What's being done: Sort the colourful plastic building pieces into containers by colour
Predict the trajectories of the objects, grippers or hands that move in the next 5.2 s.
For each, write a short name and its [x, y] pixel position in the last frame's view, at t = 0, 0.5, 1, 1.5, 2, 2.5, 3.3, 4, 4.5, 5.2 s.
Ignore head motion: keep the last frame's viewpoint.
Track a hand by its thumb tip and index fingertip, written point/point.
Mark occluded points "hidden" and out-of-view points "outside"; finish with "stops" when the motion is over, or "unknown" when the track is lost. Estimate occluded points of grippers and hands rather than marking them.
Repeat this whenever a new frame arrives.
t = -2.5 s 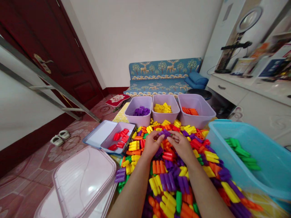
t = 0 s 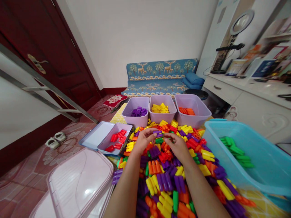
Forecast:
purple building piece: hidden hidden [152, 138] [164, 139] [153, 136] hidden hidden hidden hidden hidden
yellow building piece: hidden hidden [158, 147] [158, 147] [158, 147] [158, 147] [165, 134] [165, 126] hidden hidden
orange building piece: hidden hidden hidden hidden hidden hidden hidden [166, 145] [166, 145] [162, 137]
left hand: [157, 133]/[157, 129] [154, 135]/[154, 128] [156, 144]/[158, 134] [161, 139]/[159, 146] [154, 137]/[154, 137] [155, 134]/[156, 128] [163, 137]/[165, 135] [159, 137]/[159, 135] [156, 145]/[153, 141] [162, 140]/[160, 139]
right hand: [165, 138]/[164, 135] [161, 142]/[160, 138] [160, 147]/[158, 138] [164, 140]/[163, 137] [166, 139]/[164, 135] [168, 138]/[166, 135] [165, 138]/[164, 133] [171, 138]/[170, 128] [171, 149]/[171, 142] [162, 140]/[160, 136]

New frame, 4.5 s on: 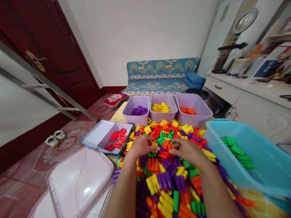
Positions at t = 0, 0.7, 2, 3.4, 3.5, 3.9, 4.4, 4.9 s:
orange building piece: [167, 145] [162, 137] hidden hidden hidden hidden hidden hidden
purple building piece: hidden hidden [163, 141] [136, 112] [139, 106] hidden hidden hidden
left hand: [157, 145]/[154, 140] [163, 140]/[161, 138] [161, 148]/[162, 138] [148, 125]/[141, 113] [150, 127]/[141, 112] [159, 153]/[160, 139] [162, 139]/[162, 134] [161, 140]/[162, 135]
right hand: [172, 148]/[172, 142] [163, 140]/[161, 136] [171, 148]/[162, 139] [166, 142]/[163, 139] [166, 141]/[164, 138] [167, 149]/[166, 142] [162, 147]/[159, 137] [166, 148]/[160, 135]

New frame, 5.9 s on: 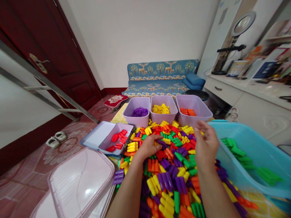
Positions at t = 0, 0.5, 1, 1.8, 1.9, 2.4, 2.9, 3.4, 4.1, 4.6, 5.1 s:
green building piece: hidden [171, 144] [248, 132] [268, 181] [268, 181] [268, 181] [268, 181] [268, 181] [268, 181] hidden hidden
green building piece: hidden hidden hidden [170, 143] [167, 143] [167, 140] [167, 139] [164, 153] hidden hidden hidden
green building piece: hidden hidden hidden hidden hidden [162, 137] [161, 136] [154, 128] [159, 133] [169, 138] hidden
left hand: [161, 146]/[164, 138] [162, 144]/[164, 138] [159, 139]/[161, 137] [162, 144]/[163, 138] [162, 144]/[164, 138] [166, 143]/[168, 140] [165, 136]/[166, 134] [156, 131]/[157, 132] [160, 135]/[161, 131] [160, 134]/[161, 132] [159, 147]/[163, 140]
right hand: [196, 130]/[201, 123] [171, 146]/[169, 141] [224, 132]/[222, 128] [171, 149]/[167, 139] [169, 146]/[164, 136] [167, 140]/[166, 136] [167, 141]/[166, 141] [167, 150]/[169, 153] [195, 128]/[192, 126] [171, 140]/[170, 136] [169, 147]/[165, 138]

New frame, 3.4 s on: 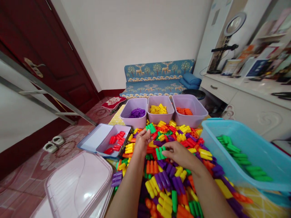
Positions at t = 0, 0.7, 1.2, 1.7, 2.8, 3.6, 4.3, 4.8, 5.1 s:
green building piece: [151, 128] [156, 133] [166, 138] hidden hidden hidden hidden hidden hidden
purple building piece: hidden hidden hidden [163, 142] [147, 113] hidden hidden hidden hidden
red building piece: hidden hidden hidden hidden hidden hidden [164, 161] [165, 139] [162, 140]
left hand: [153, 132]/[154, 133] [157, 135]/[158, 131] [157, 135]/[158, 133] [157, 147]/[161, 141] [155, 141]/[158, 139] [164, 151]/[163, 138] [154, 132]/[156, 133] [161, 140]/[163, 135] [163, 141]/[163, 138]
right hand: [163, 150]/[166, 152] [190, 127]/[188, 125] [168, 140]/[167, 136] [167, 147]/[162, 138] [162, 136]/[162, 122] unknown

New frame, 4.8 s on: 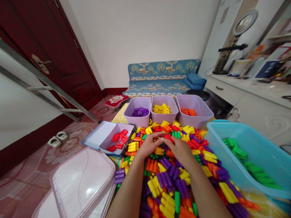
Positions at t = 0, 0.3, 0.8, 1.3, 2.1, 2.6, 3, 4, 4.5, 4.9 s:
red building piece: [168, 139] [166, 140] [162, 137] [120, 141] hidden hidden hidden hidden hidden hidden
red building piece: hidden hidden hidden hidden hidden [165, 140] [172, 136] hidden hidden hidden
left hand: [165, 139]/[166, 135] [167, 141]/[166, 138] [164, 140]/[163, 134] [132, 125]/[138, 122] [158, 151]/[163, 140] [168, 147]/[169, 145] [165, 141]/[165, 139] [159, 140]/[161, 133] [164, 141]/[167, 135] [155, 136]/[156, 128]
right hand: [165, 139]/[167, 142] [167, 138]/[167, 143] [166, 141]/[164, 135] [169, 138]/[167, 135] [164, 153]/[161, 139] [165, 144]/[165, 139] [171, 138]/[171, 135] [169, 143]/[167, 137] [168, 140]/[169, 139] [176, 154]/[172, 151]

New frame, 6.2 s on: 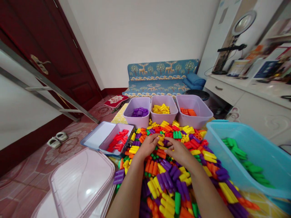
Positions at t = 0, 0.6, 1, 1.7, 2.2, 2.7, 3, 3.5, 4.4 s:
yellow building piece: [161, 142] [163, 139] [176, 139] hidden hidden hidden hidden hidden hidden
orange building piece: hidden hidden hidden hidden [166, 129] [169, 136] stops
orange building piece: hidden hidden hidden hidden hidden hidden hidden [159, 141] [158, 130]
left hand: [160, 138]/[164, 135] [165, 140]/[166, 140] [169, 153]/[169, 145] [168, 160]/[168, 149] [157, 139]/[159, 137] [157, 137]/[158, 134] [158, 138]/[159, 134] [161, 141]/[159, 132] [159, 135]/[160, 131]
right hand: [166, 150]/[163, 138] [164, 142]/[164, 135] [174, 141]/[173, 136] [176, 134]/[178, 124] [171, 132]/[166, 125] [168, 138]/[166, 136] [170, 138]/[165, 131] unknown

